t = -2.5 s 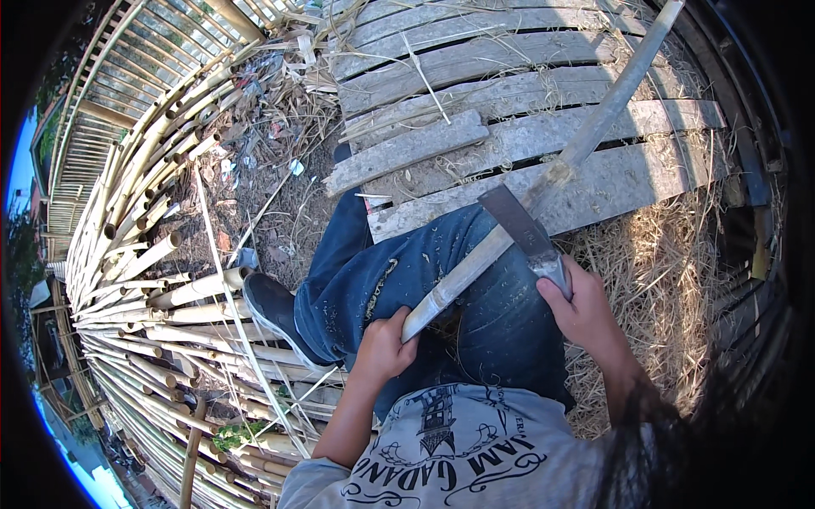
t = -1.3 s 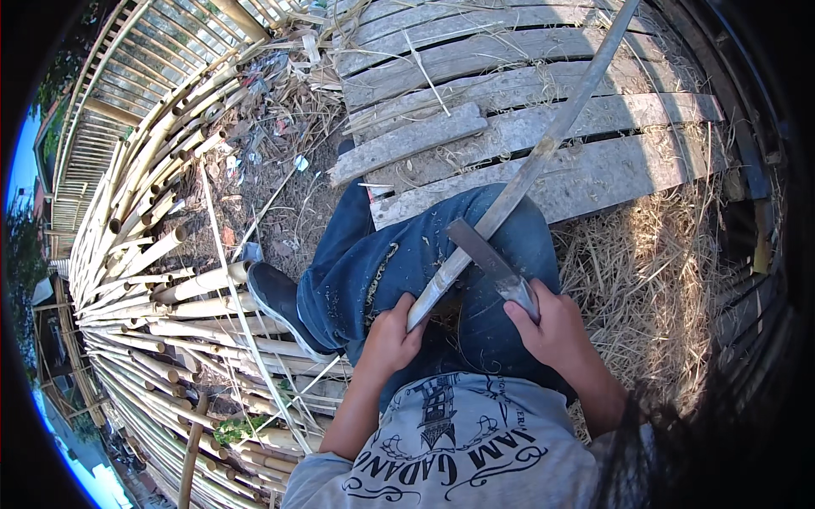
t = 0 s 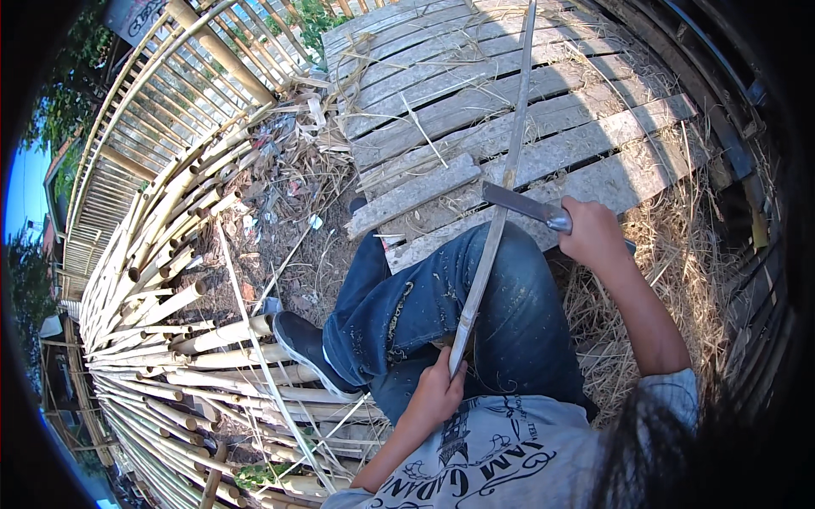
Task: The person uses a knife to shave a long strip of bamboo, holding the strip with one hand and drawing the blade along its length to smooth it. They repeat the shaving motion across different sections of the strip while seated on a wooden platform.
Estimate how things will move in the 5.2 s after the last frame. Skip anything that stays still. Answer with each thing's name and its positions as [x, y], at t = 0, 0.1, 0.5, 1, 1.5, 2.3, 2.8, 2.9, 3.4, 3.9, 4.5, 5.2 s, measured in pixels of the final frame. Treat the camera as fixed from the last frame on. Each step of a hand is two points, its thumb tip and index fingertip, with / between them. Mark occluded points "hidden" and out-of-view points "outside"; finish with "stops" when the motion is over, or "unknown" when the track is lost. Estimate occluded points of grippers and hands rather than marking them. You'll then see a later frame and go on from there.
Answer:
metal-handled knife: [545, 214] [552, 197] [518, 270] [528, 214] [540, 173] [535, 238] [592, 126] [588, 147] [562, 142] [563, 125] [544, 268] [521, 270]
long bamboo strip: [508, 181] [514, 179] [507, 183] [503, 174] [511, 174] [519, 181] [521, 182] [518, 180] [508, 183] [504, 185] [501, 183] [511, 201]
left hand: [464, 361]/[457, 356] [464, 362]/[458, 357] [458, 374]/[457, 379] [459, 384]/[459, 387] [448, 401]/[449, 404] [443, 417]/[443, 414] [444, 421]/[444, 419] [443, 423]/[443, 419] [437, 428]/[437, 426] [434, 426]/[436, 424] [409, 405]/[427, 426] [415, 411]/[422, 434]
right hand: [563, 237]/[565, 223] [568, 226]/[570, 212] [546, 262]/[546, 249] [554, 227]/[554, 212] [554, 202]/[556, 190] [557, 240]/[558, 227] [596, 145]/[599, 139] [600, 164]/[603, 159] [570, 165]/[575, 161] [579, 159]/[581, 153] [551, 272]/[556, 258] [547, 276]/[548, 259]

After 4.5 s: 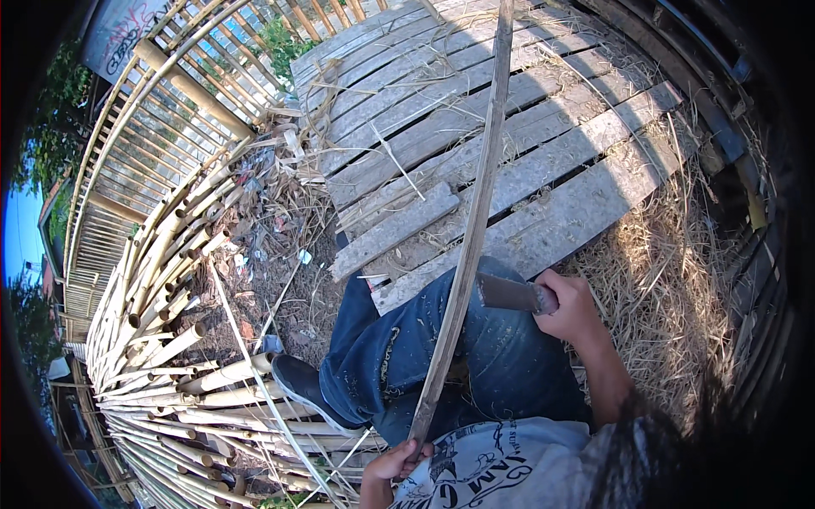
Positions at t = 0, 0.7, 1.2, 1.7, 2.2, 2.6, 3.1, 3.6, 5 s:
metal-handled knife: [530, 298] [506, 302] [507, 190] [563, 302] [523, 323] [519, 318] [526, 312] [531, 298] [564, 244]
long bamboo strip: [480, 206] [493, 223] [461, 222] [478, 199] [503, 174] [541, 170] [570, 203] [554, 216] [538, 217]
left hand: [410, 439]/[431, 455] [417, 443]/[427, 462] [436, 447]/[443, 453] [423, 429]/[420, 451] [434, 387]/[425, 414] [422, 378]/[417, 397] [407, 394]/[395, 399] [429, 419]/[418, 425] [438, 424]/[429, 431]
right hand: [538, 300]/[542, 286] [534, 305]/[534, 288] [547, 197]/[549, 185] [562, 319]/[567, 310] [533, 332]/[537, 324] [532, 328]/[535, 322] [543, 324]/[547, 314] [555, 304]/[562, 293] [578, 271]/[581, 260]

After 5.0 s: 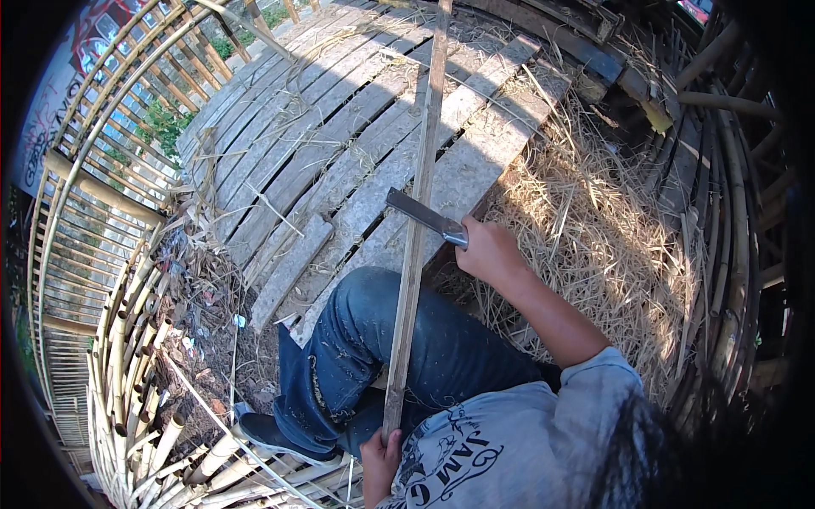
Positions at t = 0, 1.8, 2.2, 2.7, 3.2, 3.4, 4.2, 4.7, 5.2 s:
metal-handled knife: [444, 227] [428, 236] [439, 198] [446, 173] [436, 229] [432, 258] [441, 262] [467, 186] [439, 284]
left hand: [398, 429]/[395, 438] [404, 436]/[399, 432] [410, 434]/[404, 429] [411, 439]/[405, 433] [410, 440]/[405, 439] [410, 439]/[405, 434] [412, 442]/[411, 440] [409, 444]/[409, 446] [409, 443]/[407, 449]
right hand: [467, 246]/[468, 235] [462, 239]/[461, 229] [467, 218]/[465, 208] [470, 197]/[472, 189] [459, 234]/[458, 226] [460, 265]/[456, 251] [464, 268]/[463, 258] [478, 205]/[480, 200] [455, 285]/[456, 268]

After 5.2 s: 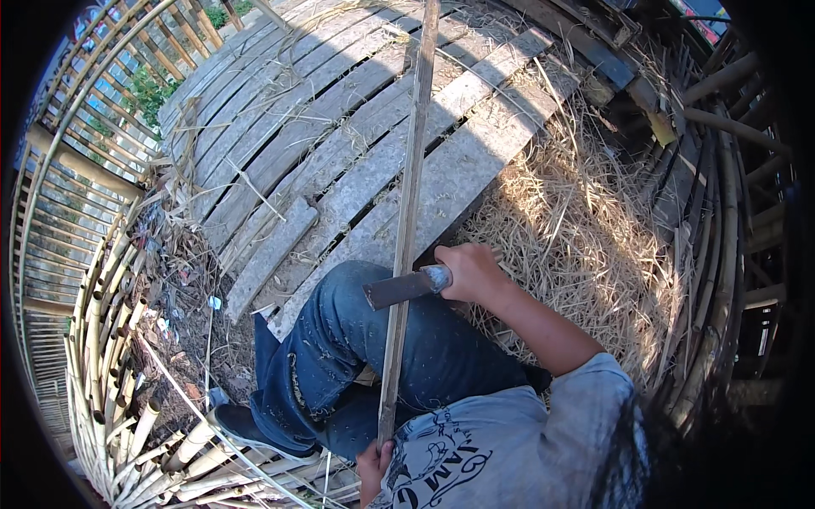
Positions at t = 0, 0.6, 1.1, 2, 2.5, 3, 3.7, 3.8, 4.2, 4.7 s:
metal-handled knife: [425, 281] [475, 160] [497, 234] [440, 283] [459, 233] [442, 278] [478, 192] [472, 190] [436, 293] [460, 198]
long bamboo strip: [409, 206] [415, 211] [442, 220] [427, 222] [438, 221] [425, 221] [408, 213] [406, 212] [398, 208] [400, 213]
right hand: [442, 283]/[444, 266] [476, 196]/[482, 188] [476, 251]/[481, 251] [447, 271]/[459, 258] [470, 239]/[477, 234] [447, 292]/[456, 292] [479, 220]/[486, 219] [480, 212]/[487, 214] [441, 309]/[450, 305] [457, 210]/[464, 222]

